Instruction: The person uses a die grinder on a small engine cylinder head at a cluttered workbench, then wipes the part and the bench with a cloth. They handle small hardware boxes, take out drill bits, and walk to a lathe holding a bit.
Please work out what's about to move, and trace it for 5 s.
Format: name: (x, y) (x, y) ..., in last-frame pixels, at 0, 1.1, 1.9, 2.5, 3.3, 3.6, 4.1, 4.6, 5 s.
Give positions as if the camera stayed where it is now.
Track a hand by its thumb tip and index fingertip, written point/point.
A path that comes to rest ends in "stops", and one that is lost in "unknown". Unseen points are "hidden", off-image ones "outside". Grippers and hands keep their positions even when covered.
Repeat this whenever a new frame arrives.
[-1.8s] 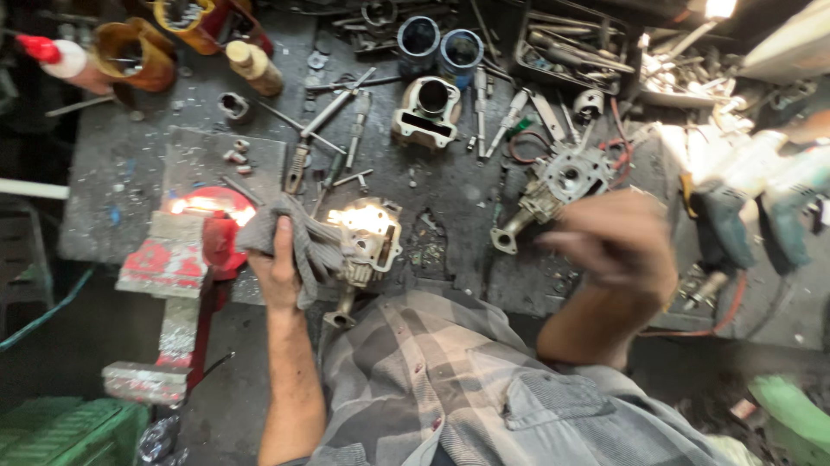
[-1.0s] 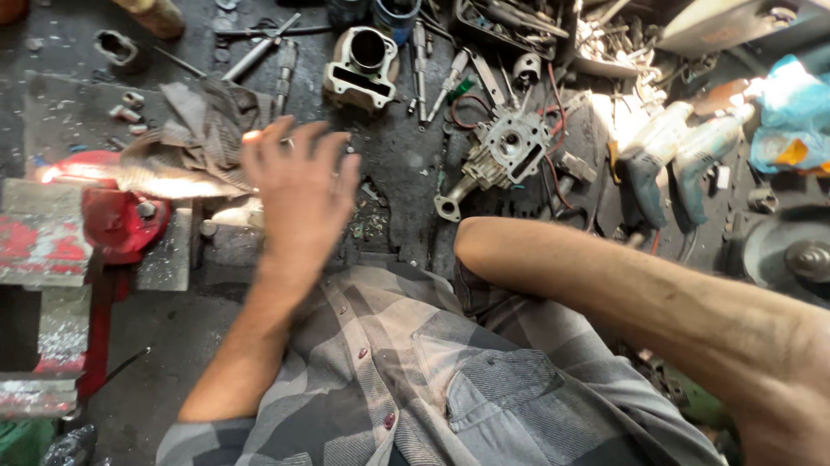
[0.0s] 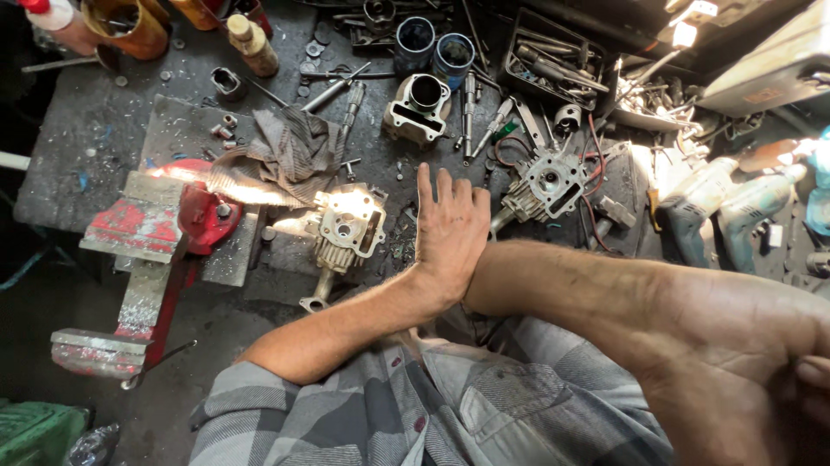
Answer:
engine cylinder head with curved intake pipe: (349, 228) (349, 228) (349, 228) (349, 228) (349, 228) (348, 226) (356, 248) (355, 260) (355, 260)
left hand: (469, 211)/(466, 200) (379, 211)/(374, 188) (304, 201)/(289, 187) (299, 227)/(275, 197) (358, 284)/(294, 236) (372, 275)/(294, 230) (308, 266)/(378, 280) (305, 280)/(313, 279) (307, 315)/(310, 302)
right hand: (504, 336)/(489, 321) (432, 200)/(425, 200) (417, 190)/(406, 188) (413, 217)/(403, 217) (353, 235)/(345, 219) (420, 213)/(411, 203) (445, 281)/(431, 270) (434, 315)/(424, 301) (394, 302)/(381, 293)

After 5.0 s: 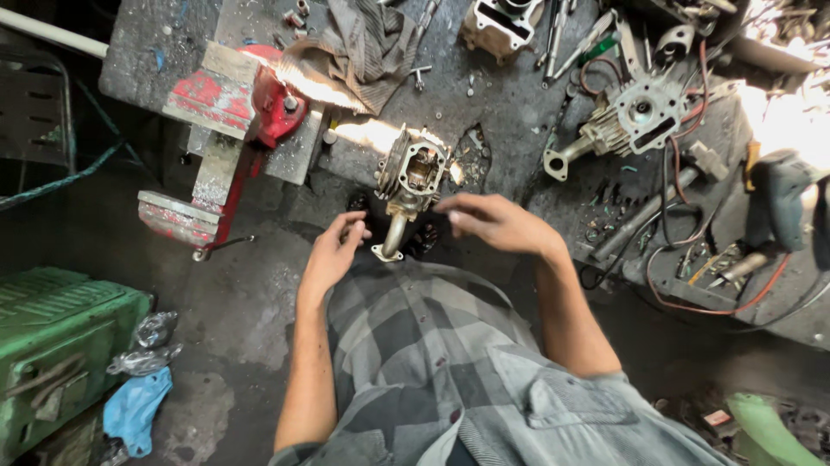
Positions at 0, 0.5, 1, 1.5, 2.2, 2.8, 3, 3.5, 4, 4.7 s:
grey cloth rag: (358, 54) (342, 59) hidden hidden outside stops
left hand: (360, 224)/(363, 214) (323, 227)/(327, 212) (329, 222)/(334, 206) (352, 218)/(361, 206) (377, 208)/(383, 194) (392, 163)/(390, 146) (398, 142)/(392, 135) (370, 131)/(387, 131) (379, 123)/(398, 131) (396, 118)/(390, 128)
right hand: (453, 217)/(440, 207) (367, 74)/(356, 4) unknown

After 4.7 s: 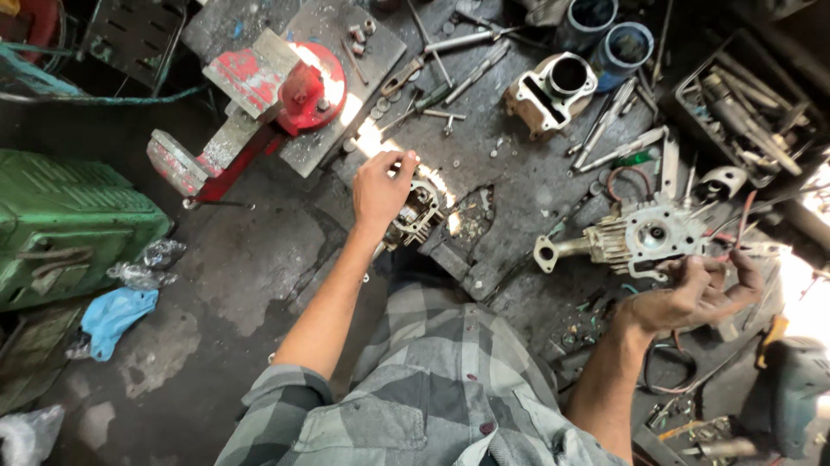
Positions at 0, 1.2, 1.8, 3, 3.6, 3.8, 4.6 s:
engine cylinder head with curved intake pipe: (412, 210) (412, 210) (412, 210) (410, 214) (428, 234) (416, 242) (412, 196)
left hand: (412, 153)/(406, 160) (411, 157)/(404, 142) (402, 156)/(399, 143) (409, 233)/(379, 193) (406, 255)/(409, 248) (395, 253)/(399, 257) (421, 224)/(378, 174)
right hand: (698, 264)/(739, 255) (661, 219)/(683, 207) (663, 222)/(676, 211) (664, 226)/(664, 215) (662, 222)/(664, 211) stops

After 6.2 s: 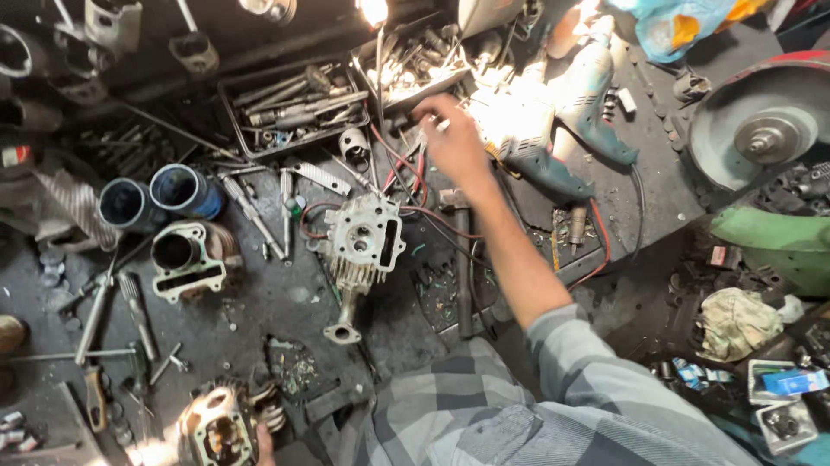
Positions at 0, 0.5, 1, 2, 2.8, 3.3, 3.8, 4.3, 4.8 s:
thin metal bit with small metal parts: hidden hidden hidden (345, 298) hidden hidden outside outside outside
right hand: (427, 118)/(421, 111) (422, 81)/(424, 76) (427, 87)/(424, 80) (338, 319)/(340, 315) outside outside outside outside outside

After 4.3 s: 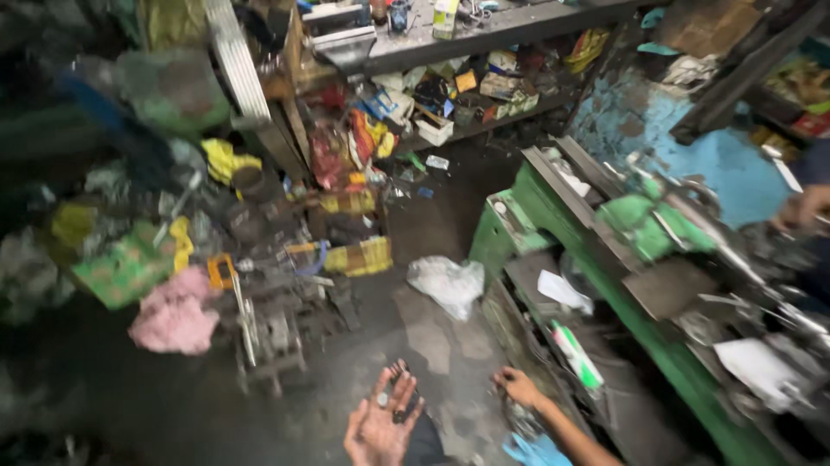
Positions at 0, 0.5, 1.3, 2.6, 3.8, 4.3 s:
thin metal bit with small metal parts: (394, 395) (383, 341) (371, 279) hidden hidden hidden
left hand: (362, 403)/(388, 372) (323, 187)/(338, 197) (397, 273)/(392, 279) (443, 176)/(436, 179) (454, 214)/(449, 214) (513, 135)/(509, 142)
right hand: (488, 375)/(487, 380) (448, 236)/(446, 241) (438, 219)/(437, 227) (465, 177)/(462, 181) (464, 202)/(466, 204) (569, 133)/(576, 134)

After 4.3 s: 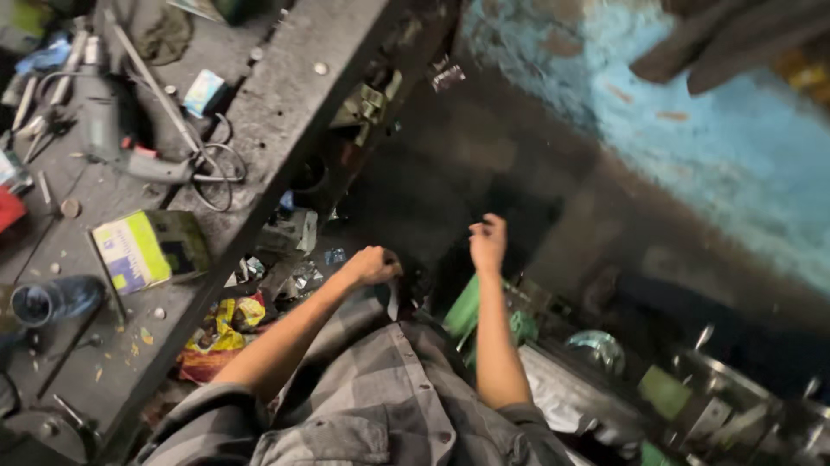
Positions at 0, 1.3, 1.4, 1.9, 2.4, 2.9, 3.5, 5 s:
thin metal bit with small metal parts: hidden (244, 6) outside (236, 5) (231, 4) outside outside hidden
left hand: (400, 268)/(398, 267) (236, 18)/(268, 32) (235, 4)/(270, 16) (245, 24)/(259, 14) (235, 17)/(259, 9) outside outside (310, 269)/(331, 253)
right hand: (475, 217)/(485, 207) outside outside outside outside outside outside (346, 232)/(313, 245)

